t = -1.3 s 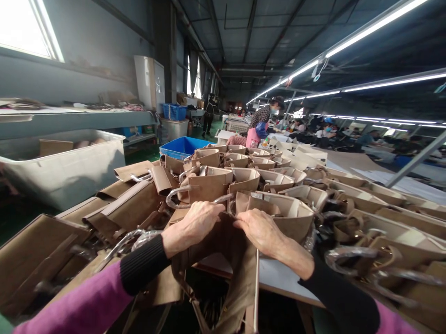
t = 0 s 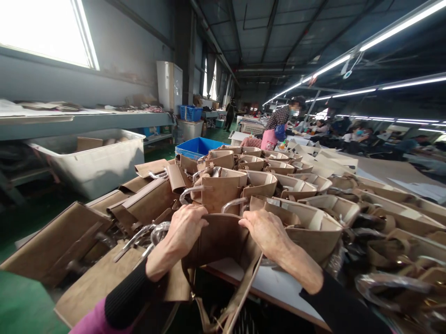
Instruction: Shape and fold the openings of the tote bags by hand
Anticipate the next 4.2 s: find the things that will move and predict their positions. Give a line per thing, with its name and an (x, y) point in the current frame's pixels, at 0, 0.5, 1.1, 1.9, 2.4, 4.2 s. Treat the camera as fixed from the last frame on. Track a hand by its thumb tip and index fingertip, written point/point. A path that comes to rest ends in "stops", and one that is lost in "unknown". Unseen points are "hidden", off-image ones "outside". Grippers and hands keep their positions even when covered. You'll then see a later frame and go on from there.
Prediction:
tan tote bag with wrapped handles: (220, 255) (220, 255) (216, 255) (211, 264) (219, 265) hidden
left hand: (205, 222)/(206, 224) (222, 221)/(222, 224) (209, 222)/(207, 223) (205, 223)/(204, 229) (205, 230)/(202, 239) (221, 281)/(223, 287)
right hand: (242, 219)/(246, 228) (236, 221)/(237, 225) (234, 217)/(235, 221) (210, 222)/(213, 225) (240, 229)/(244, 232) (292, 312)/(288, 323)

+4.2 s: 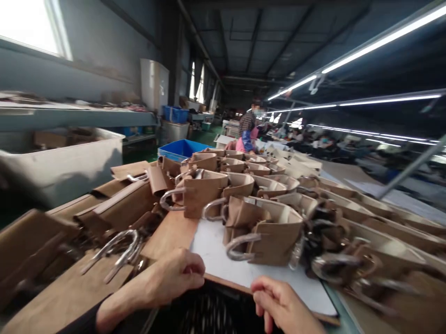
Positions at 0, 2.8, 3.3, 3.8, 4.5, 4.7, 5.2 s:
tan tote bag with wrapped handles: (266, 232) (271, 250) (266, 255) (278, 263) (278, 256) stops
left hand: (200, 273)/(202, 277) (227, 270)/(232, 261) (214, 254)/(214, 230) (279, 238)/(289, 242) (268, 229)/(266, 234) (268, 222)/(266, 229) (269, 221)/(265, 227)

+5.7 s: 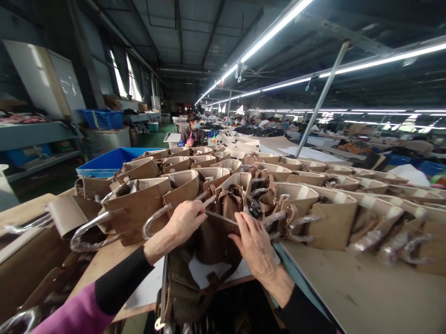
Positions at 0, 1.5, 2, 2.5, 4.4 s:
tan tote bag with wrapped handles: (199, 255) (200, 255) (193, 257) (197, 254) (204, 266)
left hand: (203, 216)/(203, 222) (202, 214)/(200, 220) (200, 222)/(199, 212) (200, 220)/(200, 224) (200, 233)/(199, 239)
right hand: (234, 233)/(234, 216) (226, 216)/(228, 221) (212, 214)/(212, 219) (211, 216)/(215, 223) (224, 225)/(222, 229)

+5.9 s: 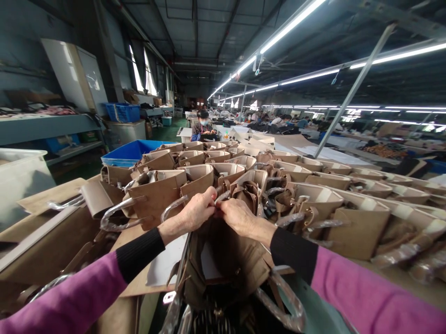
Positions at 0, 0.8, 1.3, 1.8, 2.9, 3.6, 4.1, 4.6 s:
tan tote bag with wrapped handles: (222, 255) (233, 266) (217, 270) (223, 267) (219, 272) (250, 285) (246, 282) (230, 275)
left hand: (213, 210)/(215, 203) (222, 219)/(222, 222) (217, 219)/(223, 225) (197, 237)/(195, 236) (197, 228)/(198, 241) (172, 227)/(172, 225) unknown

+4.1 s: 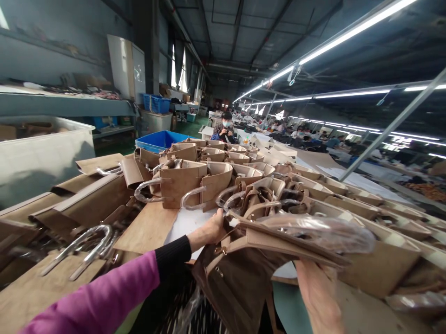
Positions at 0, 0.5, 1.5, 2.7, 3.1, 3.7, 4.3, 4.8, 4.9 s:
tan tote bag with wrapped handles: (251, 269) (237, 260) (235, 249) (241, 249) (236, 252) (234, 240) (231, 236) stops
right hand: (300, 244)/(299, 231) (246, 244)/(231, 255) (270, 240)/(264, 232) (269, 234)/(267, 236) (266, 240)/(257, 229) (261, 227)/(262, 231) (258, 227)/(257, 220) (258, 215)/(258, 221) (257, 215)/(258, 222)

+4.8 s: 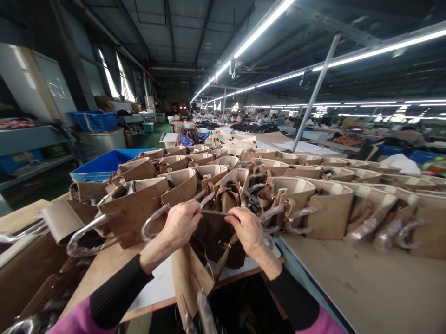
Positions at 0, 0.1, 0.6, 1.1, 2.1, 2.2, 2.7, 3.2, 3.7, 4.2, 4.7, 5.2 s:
tan tote bag with wrapped handles: (206, 252) (204, 253) (201, 253) (202, 254) (225, 263) (224, 263) (221, 262) (205, 254) (201, 248) (206, 245) (211, 242) (213, 241)
left hand: (198, 215)/(196, 221) (197, 215)/(196, 220) (195, 214)/(195, 219) (191, 223)/(194, 211) (207, 217)/(210, 220) (208, 217)/(210, 220) (196, 231)/(195, 216) (170, 249)/(178, 243) (173, 231)/(178, 234) (179, 227)/(195, 221) (196, 223)/(201, 220) (210, 215)/(207, 220)
right hand: (228, 216)/(229, 222) (226, 216)/(229, 223) (215, 213)/(215, 219) (204, 216)/(200, 220) (212, 217)/(214, 217) (211, 216)/(213, 217) (205, 217)/(208, 217) (217, 216)/(223, 220) (222, 215)/(227, 223) (220, 217)/(226, 224) (222, 216)/(228, 223) (221, 217)/(226, 220)

